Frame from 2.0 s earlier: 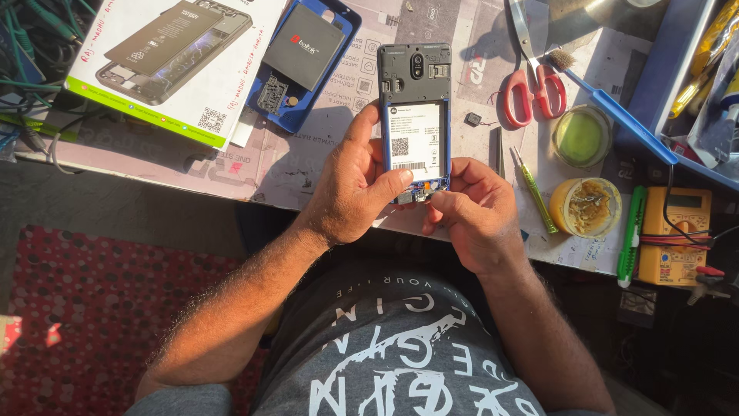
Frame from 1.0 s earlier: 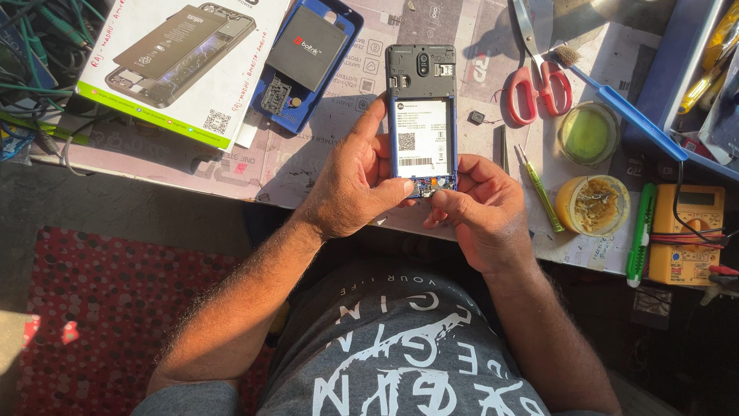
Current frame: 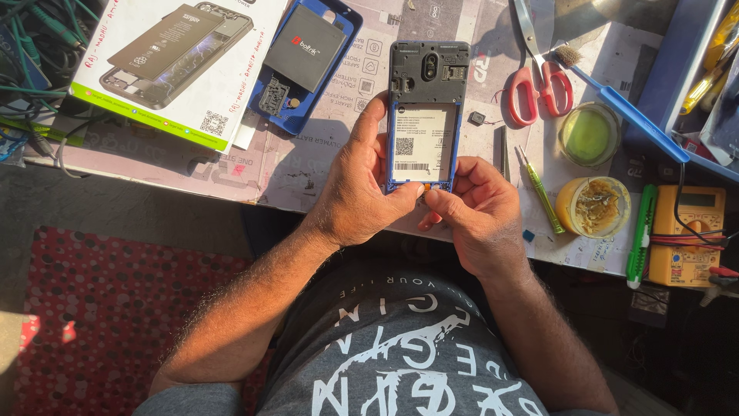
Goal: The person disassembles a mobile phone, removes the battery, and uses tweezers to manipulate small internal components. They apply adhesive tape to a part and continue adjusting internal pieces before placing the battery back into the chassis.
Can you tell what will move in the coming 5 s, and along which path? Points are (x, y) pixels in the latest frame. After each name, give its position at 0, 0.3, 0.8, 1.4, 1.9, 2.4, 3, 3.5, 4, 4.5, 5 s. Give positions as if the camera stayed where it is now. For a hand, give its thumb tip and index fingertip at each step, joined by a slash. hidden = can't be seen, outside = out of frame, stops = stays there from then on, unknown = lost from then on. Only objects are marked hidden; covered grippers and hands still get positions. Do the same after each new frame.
small black speaker component with wires: (477, 118) (477, 118) (477, 118) (477, 118) (477, 118) (477, 118) (477, 118) (486, 123) (495, 127) (502, 130) (488, 140)
left hand: (416, 184)/(387, 89) (407, 185)/(394, 92) (408, 205)/(398, 91) (410, 201)/(396, 92) (411, 200)/(397, 95) (402, 171)/(394, 97) (399, 166)/(392, 94) (399, 162)/(394, 93) (399, 159)/(395, 89) (403, 162)/(399, 90) (408, 164)/(393, 92)
right hand: (435, 195)/(436, 171) (437, 194)/(440, 172) (447, 193)/(448, 173) (445, 192)/(446, 170) (444, 192)/(445, 172) (445, 191)/(440, 169) (419, 236)/(434, 230) (486, 126)/(484, 105) (521, 126)/(524, 110) (516, 132)/(534, 119) (428, 205)/(436, 192)

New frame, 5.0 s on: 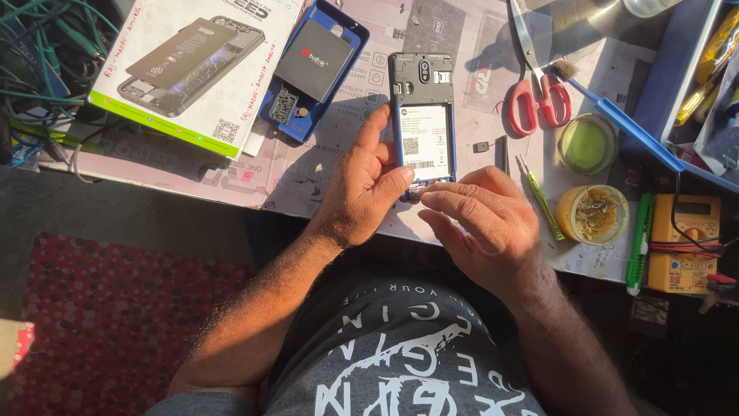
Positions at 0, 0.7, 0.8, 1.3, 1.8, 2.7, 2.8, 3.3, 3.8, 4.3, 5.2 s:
right hand: (424, 209)/(431, 196) (419, 203)/(424, 182) (423, 197)/(428, 181) (435, 190)/(448, 162) (441, 186)/(453, 159) (433, 188)/(445, 176) (435, 188)/(447, 176) (442, 189)/(458, 169) (436, 188)/(450, 173) (427, 193)/(438, 191) (424, 200)/(437, 191)

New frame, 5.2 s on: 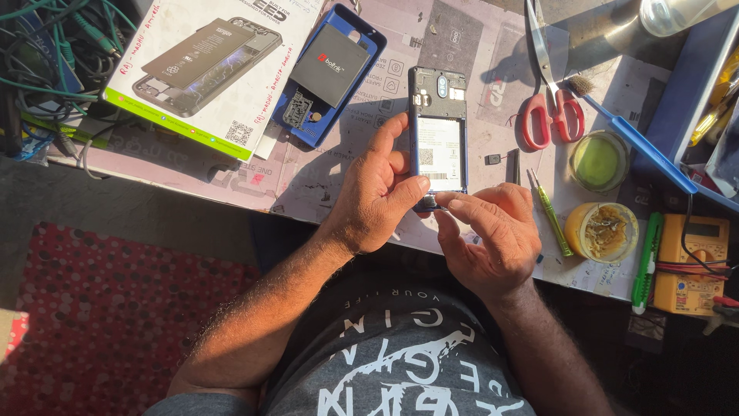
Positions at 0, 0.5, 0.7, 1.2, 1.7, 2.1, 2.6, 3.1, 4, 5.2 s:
opened blue smartphone: (439, 138) (439, 142) (447, 142) (447, 146) (450, 148) (447, 154) (450, 150) (452, 148) (449, 149) (454, 139)
small black speaker component with wires: (493, 158) (493, 158) (493, 158) (493, 158) (493, 158) (493, 158) (493, 158) (493, 158) (527, 148) (515, 180)
left hand: (421, 180)/(408, 117) (418, 182)/(409, 118) (417, 182)/(416, 115) (413, 187)/(416, 120) (418, 188)/(423, 121) (417, 191)/(424, 125) (420, 195)/(422, 125) (431, 219)/(423, 125) (421, 186)/(417, 124) (429, 176)/(424, 114)
right hand: (436, 209)/(451, 202) (523, 219)/(553, 216) (477, 231)/(510, 200) (447, 228)/(477, 186) (444, 229)/(470, 197) (446, 236)/(466, 205) (448, 232)/(471, 204) (451, 230)/(471, 203) (528, 159)/(525, 147) (527, 196)/(510, 172)

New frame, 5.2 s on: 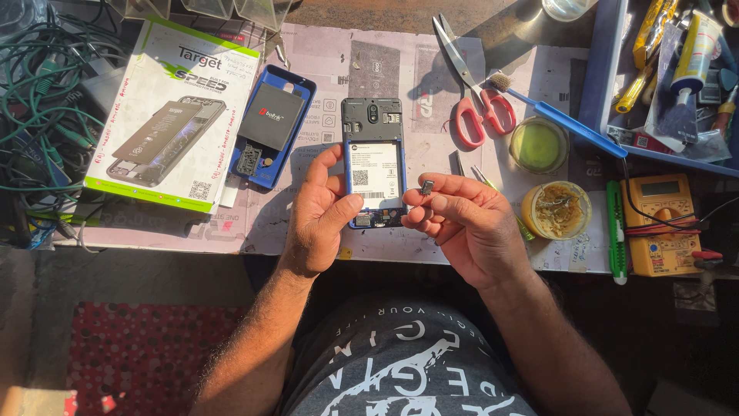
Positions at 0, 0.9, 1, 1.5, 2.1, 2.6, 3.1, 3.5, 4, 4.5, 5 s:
opened blue smartphone: (374, 163) (374, 164) (375, 165) (373, 167) (361, 167) (357, 165) (364, 163) (358, 163) (371, 170) (381, 176) (401, 181)
small black speaker component with wires: (426, 187) (424, 193) (425, 193) (424, 196) (423, 195) (423, 195) (423, 195) (423, 195) (425, 195) (428, 223) (439, 244)
left hand: (355, 198)/(348, 147) (355, 198)/(346, 148) (355, 199)/(346, 148) (353, 201)/(345, 148) (355, 201)/(347, 151) (358, 201)/(346, 149) (360, 202)/(349, 150) (354, 200)/(346, 149) (364, 200)/(351, 153) (374, 197)/(357, 152) (383, 199)/(357, 154)
right hand: (440, 199)/(424, 181) (434, 203)/(420, 189) (433, 202)/(420, 190) (432, 205)/(420, 194) (441, 197)/(438, 184) (368, 236)/(371, 217) (373, 237)/(382, 220) (391, 253)/(397, 250) (430, 204)/(426, 189) (435, 232)/(435, 215) (442, 253)/(451, 248)

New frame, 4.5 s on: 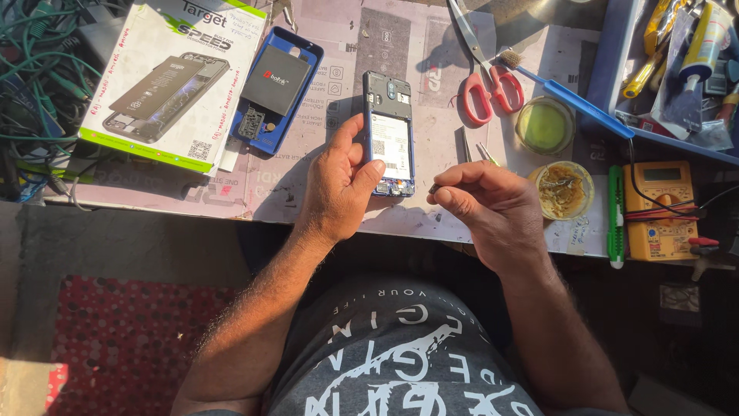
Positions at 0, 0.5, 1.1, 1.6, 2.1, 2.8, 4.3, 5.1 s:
opened blue smartphone: (389, 134) (401, 138) (396, 152) stops
small black speaker component with wires: (434, 188) (444, 208) (457, 229) (406, 215) (368, 212) (368, 176) (447, 176) (447, 176)
left hand: (379, 163)/(364, 117) (388, 166)/(363, 120) (369, 171)/(364, 145) (401, 227)/(406, 206) (361, 214)/(367, 200) (349, 175)/(357, 171) (369, 183)/(367, 164) (310, 147)/(280, 130)
right hand: (441, 198)/(442, 181) (447, 218)/(457, 211) (456, 236)/(468, 237) (414, 219)/(420, 220) (379, 225)/(396, 213) (402, 233)/(413, 227) (486, 195)/(496, 189) (412, 188)/(420, 177)

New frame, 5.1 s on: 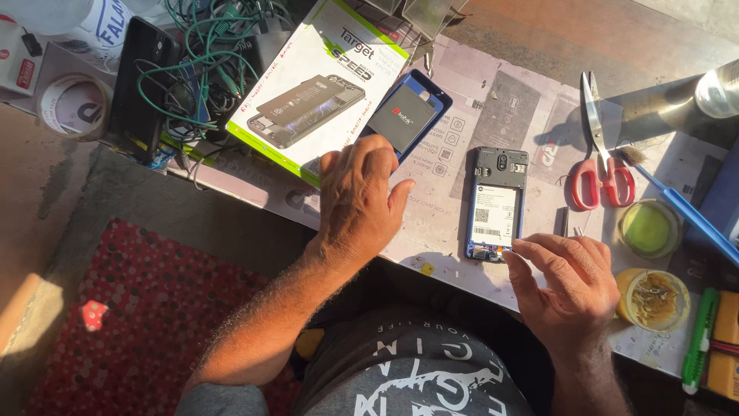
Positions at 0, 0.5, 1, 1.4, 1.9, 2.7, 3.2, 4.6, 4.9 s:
black phone battery: (402, 117) (402, 117) (400, 111) (445, 92) (476, 96) (496, 91) (506, 88) stops
blue phone back cover: (404, 122) (404, 122) (404, 122) (404, 122) (404, 122) (404, 122) (380, 135) (395, 131) (395, 131)
black plastic inner cover piece: (372, 151) (372, 151) (372, 151) (372, 151) (372, 151) (372, 151) hidden (404, 120) (403, 126)
left hand: (412, 186)/(395, 165) (355, 127)/(346, 105) (340, 151)/(342, 139) (352, 146)/(359, 127) (372, 157)/(370, 130) (347, 164)/(346, 163) (344, 164)/(347, 156) (360, 144)/(364, 101) (355, 138)/(356, 103)
right hand: (503, 252)/(518, 244) (404, 166)/(416, 124) (404, 140)/(408, 97) (478, 93)/(450, 94) (524, 88)/(466, 96) (439, 118)/(440, 109) (396, 116)/(402, 118) (439, 113)/(439, 111) (431, 128)/(432, 126)

